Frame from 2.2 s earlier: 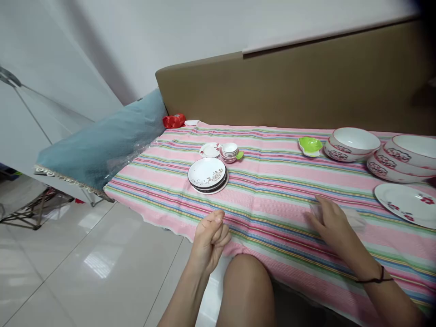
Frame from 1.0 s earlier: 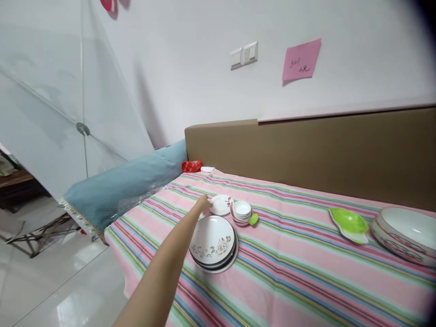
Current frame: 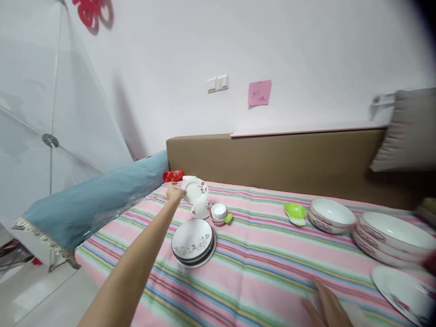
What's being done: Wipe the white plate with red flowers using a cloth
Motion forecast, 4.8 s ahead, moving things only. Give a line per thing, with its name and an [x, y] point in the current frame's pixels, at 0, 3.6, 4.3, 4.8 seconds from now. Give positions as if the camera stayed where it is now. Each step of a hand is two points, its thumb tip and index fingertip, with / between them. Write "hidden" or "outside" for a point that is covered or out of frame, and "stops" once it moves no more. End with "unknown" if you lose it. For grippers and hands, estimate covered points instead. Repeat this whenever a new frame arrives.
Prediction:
small white plate with red flowers: [196, 192] [338, 298] [338, 297] [334, 296]
right hand: [307, 295]/[308, 269] [350, 294]/[343, 289] [350, 294]/[343, 288] [345, 292]/[338, 285]

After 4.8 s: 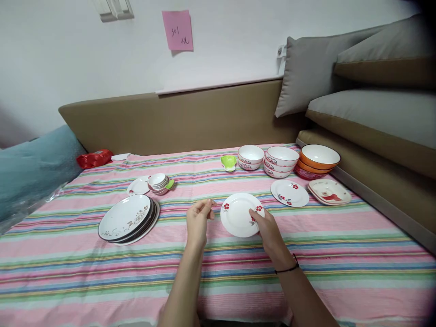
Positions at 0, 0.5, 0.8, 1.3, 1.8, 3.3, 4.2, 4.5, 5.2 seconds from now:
small white plate with red flowers: [242, 214] [240, 212] [239, 213] [233, 210] [220, 209] [223, 208] [231, 223] stops
pale pink folded cloth: hidden hidden hidden hidden [252, 219] [237, 215] [236, 204] [241, 203] [237, 203]
left hand: [213, 197]/[215, 204] [218, 200]/[215, 198] [213, 198]/[210, 203] [211, 196]/[228, 196] [203, 202]/[212, 197] [208, 197]/[219, 196] [227, 200]/[229, 204] [223, 198]/[221, 195] [218, 195]/[223, 201]
right hand: [249, 208]/[248, 207] [246, 206]/[245, 205] [245, 207]/[244, 205] [247, 199]/[242, 199] [259, 211]/[263, 211] [243, 222]/[231, 209] [241, 207]/[239, 205] [247, 203]/[244, 204] [243, 204]/[240, 202]

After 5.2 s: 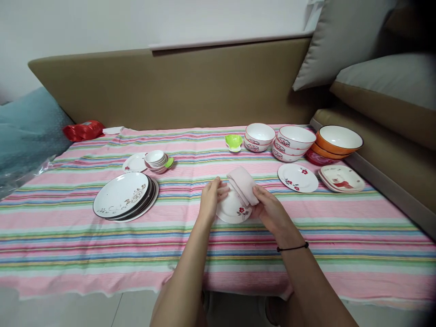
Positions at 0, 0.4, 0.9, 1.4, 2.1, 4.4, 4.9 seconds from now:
pale pink folded cloth: [243, 186] [236, 187] [238, 188] [249, 187] [231, 209] [235, 207] [235, 207]
left hand: [222, 177]/[227, 184] [236, 183]/[234, 178] [229, 182]/[228, 179] [214, 197]/[214, 195] [221, 214]/[221, 202] unknown
right hand: [251, 187]/[246, 185] [238, 195]/[235, 187] [236, 196]/[235, 190] [249, 194]/[246, 177] [239, 219]/[225, 208] [242, 219]/[227, 208] [241, 214]/[227, 210]

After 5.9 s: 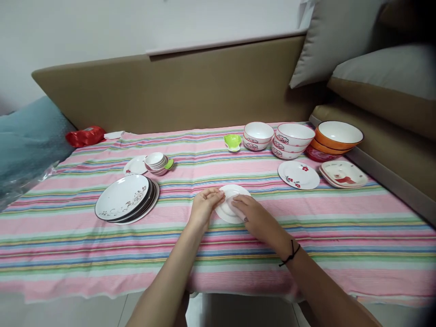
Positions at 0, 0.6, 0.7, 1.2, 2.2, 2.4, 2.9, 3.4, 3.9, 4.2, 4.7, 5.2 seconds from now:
small white plate with red flowers: [232, 203] [232, 203] [232, 203] [233, 203] [236, 205] [237, 206] [241, 213] [239, 212] [235, 215] [232, 213] [229, 207] [227, 206]
pale pink folded cloth: [235, 204] [227, 207] [237, 204] [244, 210] [247, 211] [260, 188] [240, 195] [235, 205] [248, 195] [241, 198] [243, 199] [236, 205]
left hand: [226, 193]/[220, 193] [206, 191]/[204, 204] [210, 199]/[209, 202] [218, 213]/[219, 201] [220, 216]/[222, 205] [221, 218]/[223, 206] [222, 219]/[222, 205] [229, 217]/[220, 194] [220, 217]/[220, 199] [222, 214]/[217, 198] [219, 209]/[214, 197] [215, 208]/[212, 193]
right hand: [247, 215]/[228, 203] [240, 218]/[220, 207] [245, 214]/[227, 201] [252, 217]/[234, 205] [259, 218]/[236, 208] [264, 200]/[254, 183] [236, 206]/[231, 190] [248, 211]/[232, 194] [250, 205]/[241, 187] [244, 207]/[234, 189] [245, 208]/[234, 190] [248, 213]/[233, 197]

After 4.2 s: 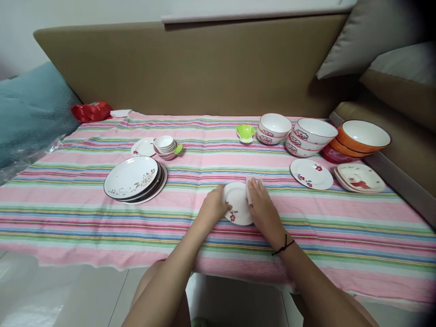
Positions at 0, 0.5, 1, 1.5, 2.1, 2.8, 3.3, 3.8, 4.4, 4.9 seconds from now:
small white plate with red flowers: [240, 203] [237, 198] [235, 196] [235, 200] [240, 193] [242, 193] [240, 200] [243, 198] [250, 199] [244, 190]
pale pink folded cloth: [250, 190] [251, 191] [244, 196] [262, 190] [247, 186] [257, 182] [251, 185] [266, 188] [262, 182] [233, 204]
left hand: [229, 204]/[225, 188] [227, 199]/[222, 187] [222, 197]/[220, 182] [218, 198]/[224, 181] [233, 190]/[231, 186] [224, 175]/[239, 176] [223, 176]/[240, 177] [222, 179]/[237, 178] [234, 178]/[245, 178] [218, 177]/[239, 178]
right hand: [252, 200]/[244, 180] [253, 201]/[244, 181] [255, 206]/[241, 188] [264, 188]/[258, 182] [249, 198]/[243, 176] [256, 185]/[257, 171] [255, 203]/[247, 173] [276, 180]/[261, 178] [258, 189]/[260, 169] [245, 218]/[224, 199]

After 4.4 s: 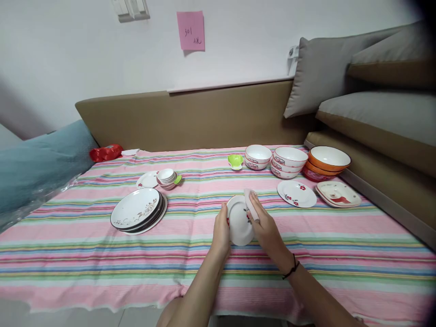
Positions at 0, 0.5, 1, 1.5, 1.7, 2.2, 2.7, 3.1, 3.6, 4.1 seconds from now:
small white plate with red flowers: [240, 220] [236, 212] [237, 213] [239, 214] [235, 210] [240, 215] [233, 211] [226, 207] [240, 215] [251, 224]
pale pink folded cloth: [251, 204] [227, 226] [239, 214] [245, 212] [229, 229] [244, 214] [245, 220] [233, 231] [235, 231] [262, 223]
left hand: [226, 201]/[236, 201] [213, 202]/[231, 202] [216, 199]/[230, 194] [220, 199]/[234, 195] [215, 199]/[232, 196] [222, 200]/[235, 197] [215, 196]/[229, 193] [208, 195]/[221, 191] [224, 199]/[238, 200] [235, 203]/[247, 205]
right hand: [248, 211]/[248, 192] [238, 240]/[217, 221] [239, 228]/[231, 205] [243, 225]/[237, 202] [235, 242]/[220, 220] [240, 227]/[235, 204] [245, 232]/[238, 210] [239, 242]/[225, 221] [243, 246]/[227, 223] [263, 236]/[254, 214]

